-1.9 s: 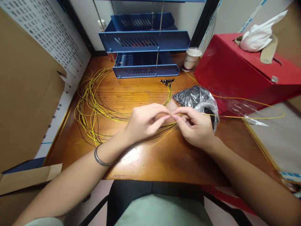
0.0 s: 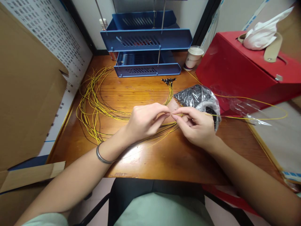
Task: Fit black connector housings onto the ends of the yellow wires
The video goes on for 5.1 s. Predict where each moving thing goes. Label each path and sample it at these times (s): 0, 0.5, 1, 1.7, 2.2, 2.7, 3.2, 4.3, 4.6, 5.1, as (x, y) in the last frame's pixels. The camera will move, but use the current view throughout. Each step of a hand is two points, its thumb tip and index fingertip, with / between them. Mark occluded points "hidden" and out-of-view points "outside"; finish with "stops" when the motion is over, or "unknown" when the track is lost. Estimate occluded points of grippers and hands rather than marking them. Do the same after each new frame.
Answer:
left hand: (168, 116)/(170, 115) (167, 118)/(171, 116) (164, 115)/(170, 113) (168, 116)/(170, 115) (168, 115)/(168, 116) (166, 111)/(166, 113) (168, 115)/(171, 114) (169, 115)/(166, 119) (168, 114)/(163, 121) (170, 117)/(170, 116)

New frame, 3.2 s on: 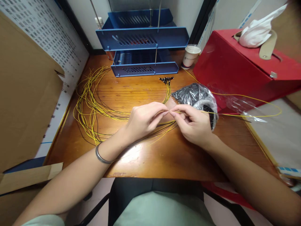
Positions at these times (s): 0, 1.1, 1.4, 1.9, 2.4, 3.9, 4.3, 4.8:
left hand: (166, 114)/(169, 113) (166, 114)/(164, 118) (166, 113)/(161, 120) (167, 116)/(168, 115) (166, 114)/(165, 117) (166, 115)/(168, 114) (167, 114)/(165, 116) (167, 114)/(165, 117)

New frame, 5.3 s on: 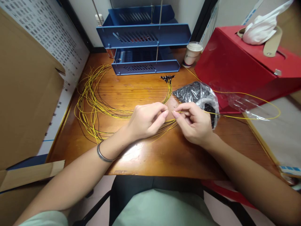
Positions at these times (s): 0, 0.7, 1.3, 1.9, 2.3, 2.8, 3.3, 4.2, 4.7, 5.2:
single yellow wire: (234, 117) (234, 117) (233, 117) (233, 117) (234, 117) (235, 117) (235, 117) (235, 118) (253, 122) (256, 137)
left hand: (167, 114)/(166, 116) (169, 114)/(170, 114) (170, 114)/(169, 115) (169, 114)/(168, 115) (169, 113)/(168, 115) (168, 113)/(167, 115) (167, 112)/(164, 116) (168, 113)/(168, 114) (164, 93)/(164, 106) (206, 111)/(204, 112)
right hand: (174, 114)/(175, 114) (174, 114)/(174, 114) (174, 113)/(174, 115) (174, 114)/(175, 115) (172, 115)/(172, 114) (173, 115)/(172, 114) (173, 115)/(172, 114) (174, 115)/(173, 113) (185, 114)/(185, 115) (188, 135)/(185, 138)

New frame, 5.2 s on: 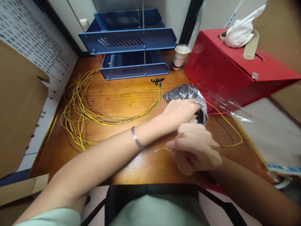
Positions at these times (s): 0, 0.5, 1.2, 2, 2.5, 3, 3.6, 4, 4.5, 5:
single yellow wire: (230, 146) (228, 143) (213, 126) (208, 127) (209, 126) stops
black connector housing: hidden hidden (140, 110) (148, 113) (143, 108) (148, 113) (148, 116) hidden hidden hidden
left hand: (194, 114)/(193, 115) (191, 109)/(190, 112) (147, 113)/(142, 104) (153, 117)/(150, 113) (144, 111)/(147, 107) (148, 114)/(151, 113) (152, 119)/(153, 117) (150, 118)/(151, 120) (149, 116)/(149, 120) (149, 114)/(149, 119)
right hand: (170, 144)/(166, 149) (168, 141)/(163, 148) (160, 118)/(159, 118) (155, 116)/(158, 119) (159, 114)/(160, 115) (160, 116)/(160, 118) (159, 118)/(159, 120) stops

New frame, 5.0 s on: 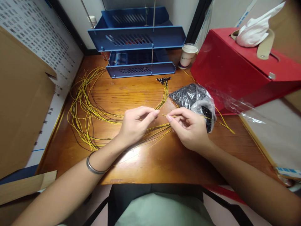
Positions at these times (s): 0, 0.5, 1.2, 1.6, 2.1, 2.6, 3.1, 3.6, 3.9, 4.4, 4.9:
left hand: (159, 112)/(157, 118) (160, 116)/(161, 112) (159, 115)/(159, 118) (158, 114)/(158, 118) (159, 116)/(161, 112) (158, 116)/(160, 118) (155, 110)/(157, 113) (159, 115)/(159, 112) (160, 116)/(159, 112) (161, 118)/(160, 113) (160, 118)/(161, 114)
right hand: (167, 118)/(167, 120) (168, 118)/(168, 120) (167, 119)/(167, 120) (167, 119)/(167, 121) (169, 118)/(169, 119) (169, 116)/(168, 118) (171, 115)/(170, 116) (171, 117)/(173, 119) (169, 120)/(172, 121) (171, 121)/(175, 123) (169, 122)/(173, 124)

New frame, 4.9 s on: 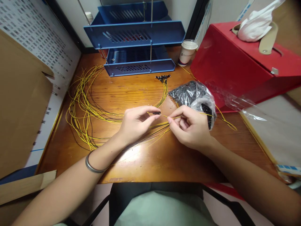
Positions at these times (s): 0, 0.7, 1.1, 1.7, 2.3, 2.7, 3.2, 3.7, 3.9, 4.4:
black connector housing: (157, 113) (157, 114) (157, 114) (157, 115) (158, 115) (158, 116) (159, 115) (158, 115) (158, 114) (163, 113)
right hand: (169, 121)/(172, 123) (169, 120)/(172, 122) (168, 120)/(171, 122) (168, 121)/(170, 123) (167, 119)/(169, 122) (167, 120)/(168, 122) (165, 117)/(167, 120) (164, 118)/(165, 118) (165, 116)/(167, 119) (168, 115)/(170, 117)

